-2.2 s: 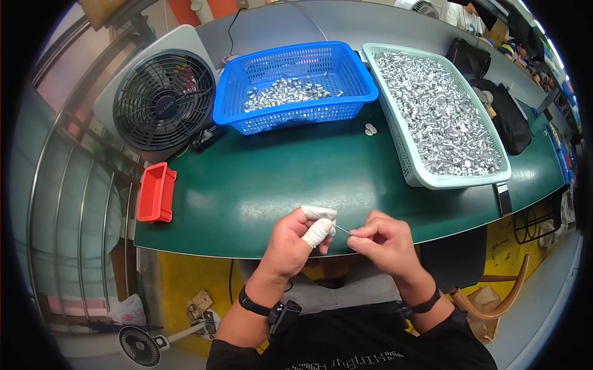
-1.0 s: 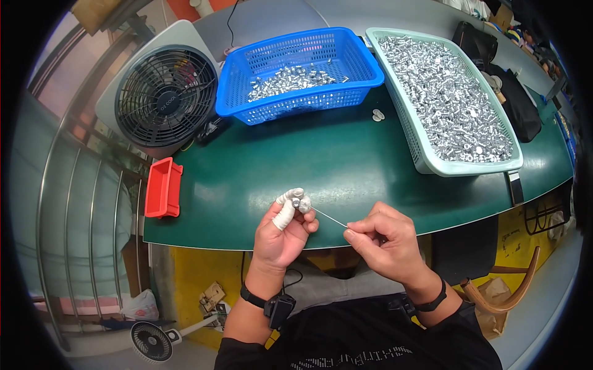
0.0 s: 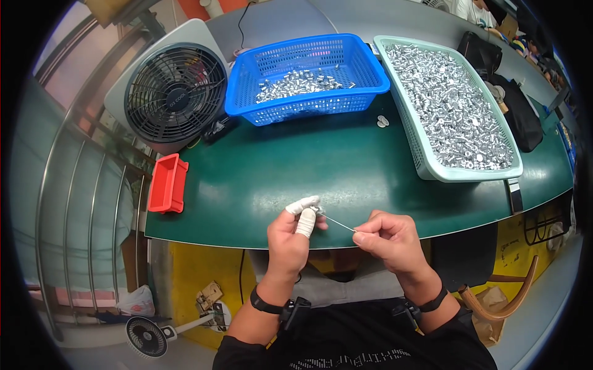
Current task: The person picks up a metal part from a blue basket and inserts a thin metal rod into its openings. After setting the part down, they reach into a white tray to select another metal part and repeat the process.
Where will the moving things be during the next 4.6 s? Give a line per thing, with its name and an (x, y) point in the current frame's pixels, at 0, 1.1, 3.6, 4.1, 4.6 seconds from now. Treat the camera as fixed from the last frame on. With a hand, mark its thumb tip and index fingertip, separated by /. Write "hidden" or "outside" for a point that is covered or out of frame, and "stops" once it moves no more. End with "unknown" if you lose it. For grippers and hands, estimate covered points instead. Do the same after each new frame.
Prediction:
thin metal rod: (339, 223) (360, 198) (357, 200) stops
small silver metal part: (317, 210) (288, 196) (284, 201) (287, 205) (292, 200)
left hand: (310, 213)/(315, 200) (283, 202)/(286, 192) (280, 204)/(285, 192) (281, 209)/(284, 198) (288, 211)/(287, 194)
right hand: (357, 238)/(358, 236) (373, 212)/(374, 212) stops

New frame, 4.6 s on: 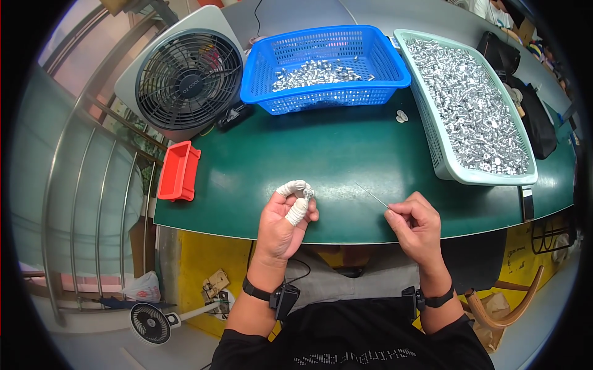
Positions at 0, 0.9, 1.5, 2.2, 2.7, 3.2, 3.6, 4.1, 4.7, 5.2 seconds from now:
thin metal rod: (370, 197) (365, 201) (385, 184) (388, 185) (382, 190) (345, 274) (292, 341) stops
left hand: (303, 204)/(302, 187) (304, 75)/(295, 70) (224, 278)/(217, 260) (309, 360)/(285, 336) (291, 363)/(284, 333) (291, 357)/(281, 332) (288, 351)/(270, 329) (283, 352)/(265, 329) (280, 353)/(265, 329) (278, 351)/(264, 328)

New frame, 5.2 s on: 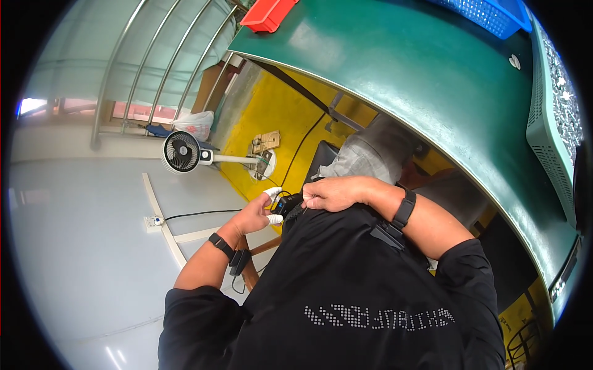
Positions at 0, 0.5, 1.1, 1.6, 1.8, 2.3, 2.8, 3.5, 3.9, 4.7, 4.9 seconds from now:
thin metal rod: (300, 213) (299, 217) (332, 195) (479, 135) (479, 130) (488, 128) (497, 126) (456, 97) (457, 102) (466, 103) (464, 102)
small silver metal part: hidden hidden hidden hidden hidden hidden (502, 40) (439, 69) (445, 81) (452, 85) (454, 86)
left hand: (278, 221)/(281, 191) (278, 223)/(279, 193) (257, 228)/(276, 210) (466, 24)/(475, 5) unknown
right hand: (306, 209)/(310, 206) (306, 208)/(312, 207) (357, 195)/(357, 191) (490, 164)/(495, 156) (489, 165)/(493, 156) unknown

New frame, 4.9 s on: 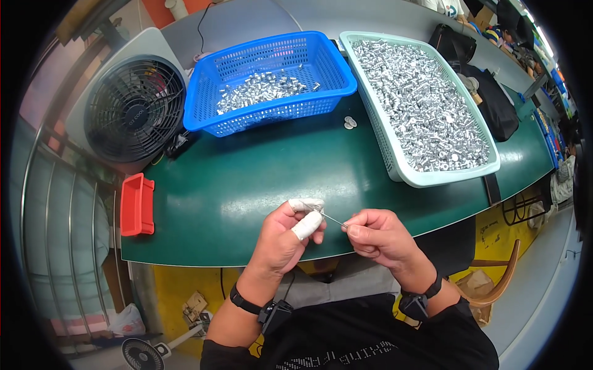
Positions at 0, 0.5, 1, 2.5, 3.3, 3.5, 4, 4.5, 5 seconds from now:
thin metal rod: (332, 218) (322, 221) (322, 222) (329, 232) (315, 226) (314, 228) (322, 228) stops
small silver metal part: (318, 211) (286, 204) (290, 206) (314, 229) (284, 207) (285, 209) (298, 213) (301, 211) (304, 214)
left hand: (314, 213)/(315, 208) (272, 202)/(293, 204) (276, 204)/(298, 208) (311, 228)/(316, 224) (272, 208)/(285, 198) (274, 211)/(286, 201) (291, 218)/(297, 205) (295, 215)/(297, 203) (296, 217)/(297, 204)
right hand: (351, 232)/(348, 231) (345, 239)/(342, 234) (341, 238)/(339, 235) (350, 240)/(348, 238) (336, 245)/(336, 243) (336, 246)/(337, 246) (342, 243)/(343, 243) (344, 240)/(340, 237) (346, 239)/(342, 237)

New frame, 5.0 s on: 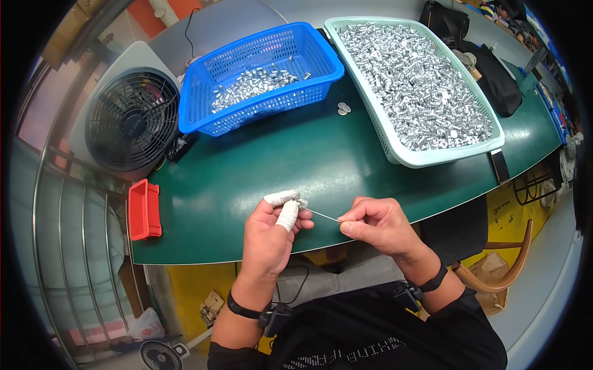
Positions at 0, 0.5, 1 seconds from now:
thin metal rod: (322, 215) (347, 192) (347, 192)
small silver metal part: (301, 203) (276, 187) (271, 186)
left hand: (293, 207)/(294, 193) (274, 194)/(274, 182) (269, 192)/(272, 185)
right hand: (345, 226)/(341, 224) (360, 209)/(359, 207) (361, 209)/(361, 205)

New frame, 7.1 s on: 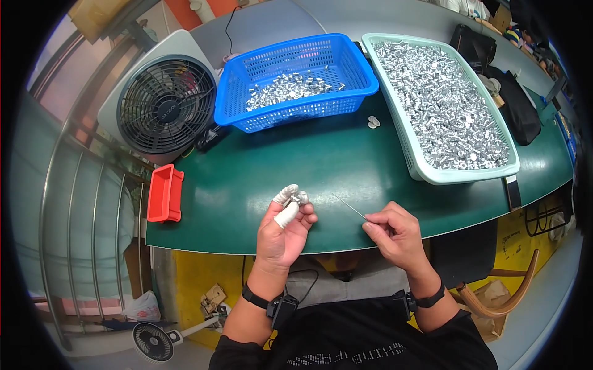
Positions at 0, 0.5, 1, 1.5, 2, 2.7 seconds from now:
left hand: (292, 207)/(294, 190) (286, 206)/(294, 192) (293, 209)/(298, 193) (271, 142)/(269, 130) (329, 83)/(319, 70) (413, 128)/(415, 118)

